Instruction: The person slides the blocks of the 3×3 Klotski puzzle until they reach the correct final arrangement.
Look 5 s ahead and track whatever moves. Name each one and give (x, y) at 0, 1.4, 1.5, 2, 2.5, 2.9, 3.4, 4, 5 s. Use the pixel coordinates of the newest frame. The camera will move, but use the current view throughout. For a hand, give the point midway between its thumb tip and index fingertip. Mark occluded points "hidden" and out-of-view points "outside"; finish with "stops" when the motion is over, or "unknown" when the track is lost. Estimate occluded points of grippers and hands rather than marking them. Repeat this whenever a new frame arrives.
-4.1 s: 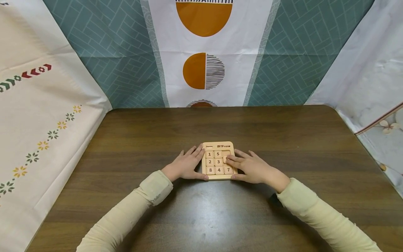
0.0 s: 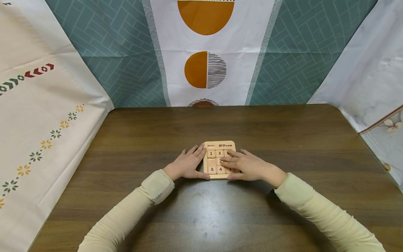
wooden tile numbered 1: (211, 153) (212, 161) (212, 161) (211, 161) (211, 161) (211, 161) (211, 161) (211, 161) (220, 161)

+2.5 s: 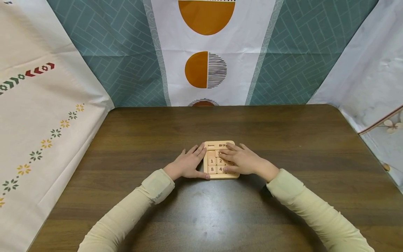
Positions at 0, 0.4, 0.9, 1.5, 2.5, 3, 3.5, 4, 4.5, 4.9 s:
wooden tile numbered 1: (212, 161) (212, 161) (212, 161) (212, 161) (220, 161) stops
wooden tile numbered 2: (220, 161) (220, 161) (220, 160) (220, 153) (220, 153) (220, 153) (220, 153) (220, 153) (213, 154) (211, 153)
wooden tile numbered 3: (219, 153) (212, 153) (211, 153) (211, 153) (211, 153) (211, 153) (212, 160) stops
right hand: (219, 162) (212, 162) (219, 167) (219, 162) (221, 170) (216, 165) (212, 168) (217, 166) (213, 163) (219, 162)

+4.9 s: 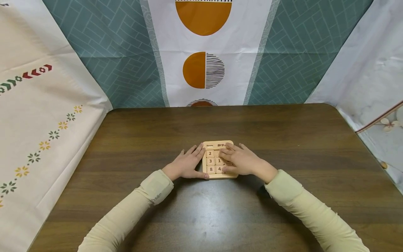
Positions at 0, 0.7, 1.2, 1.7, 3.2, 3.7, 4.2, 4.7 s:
wooden tile numbered 1: (219, 161) (219, 161) (219, 161) (219, 161) (227, 161) stops
wooden tile numbered 5: (222, 153) (218, 153) (218, 153) (218, 153) (218, 153) (218, 154) (219, 161) (219, 161)
wooden tile numbered 6: hidden hidden (228, 161) (227, 154) (226, 153) (226, 153) (226, 153) (223, 153)
right hand: (218, 162) (218, 163) (227, 167) (225, 161) (226, 168) (217, 162) (218, 170) unknown

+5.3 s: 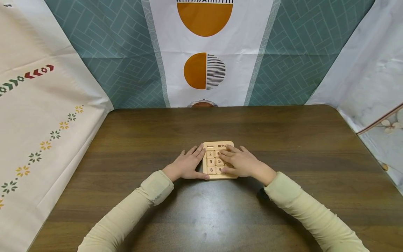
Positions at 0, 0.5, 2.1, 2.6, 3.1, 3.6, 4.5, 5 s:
wooden tile numbered 1: (228, 161) (228, 161) (227, 153) (227, 153) (227, 153) hidden hidden hidden
wooden tile numbered 3: (211, 162) (211, 162) (211, 162) (211, 161) (219, 162) stops
right hand: (218, 163) (226, 169) (223, 167) (213, 172) (221, 171) (210, 165) (218, 163) (213, 164)

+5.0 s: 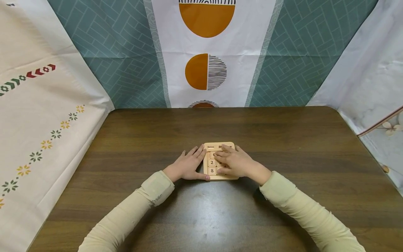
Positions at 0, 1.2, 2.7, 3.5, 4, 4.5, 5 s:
wooden tile numbered 2: (212, 162) (212, 162) (212, 162) (212, 162) (212, 162) (216, 163) (220, 163)
right hand: (213, 164) (220, 163) (225, 163) (226, 172) (219, 172) unknown

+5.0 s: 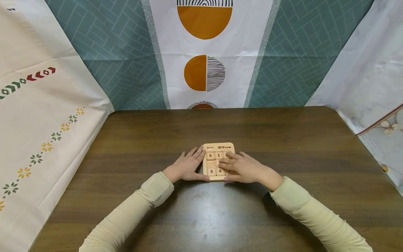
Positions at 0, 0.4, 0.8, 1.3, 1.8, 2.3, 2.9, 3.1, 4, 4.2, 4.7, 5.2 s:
wooden tile numbered 1: (219, 155) (219, 155) (219, 155) (219, 155) (219, 155) (211, 156) stops
wooden tile numbered 3: hidden hidden hidden hidden hidden hidden hidden hidden (228, 163) (228, 163) (220, 163) (220, 163)
right hand: (219, 172) (210, 165) (208, 168) (210, 174) (219, 164) (212, 164) (218, 171) (218, 172) (227, 168) (227, 170) (220, 171) (221, 170)

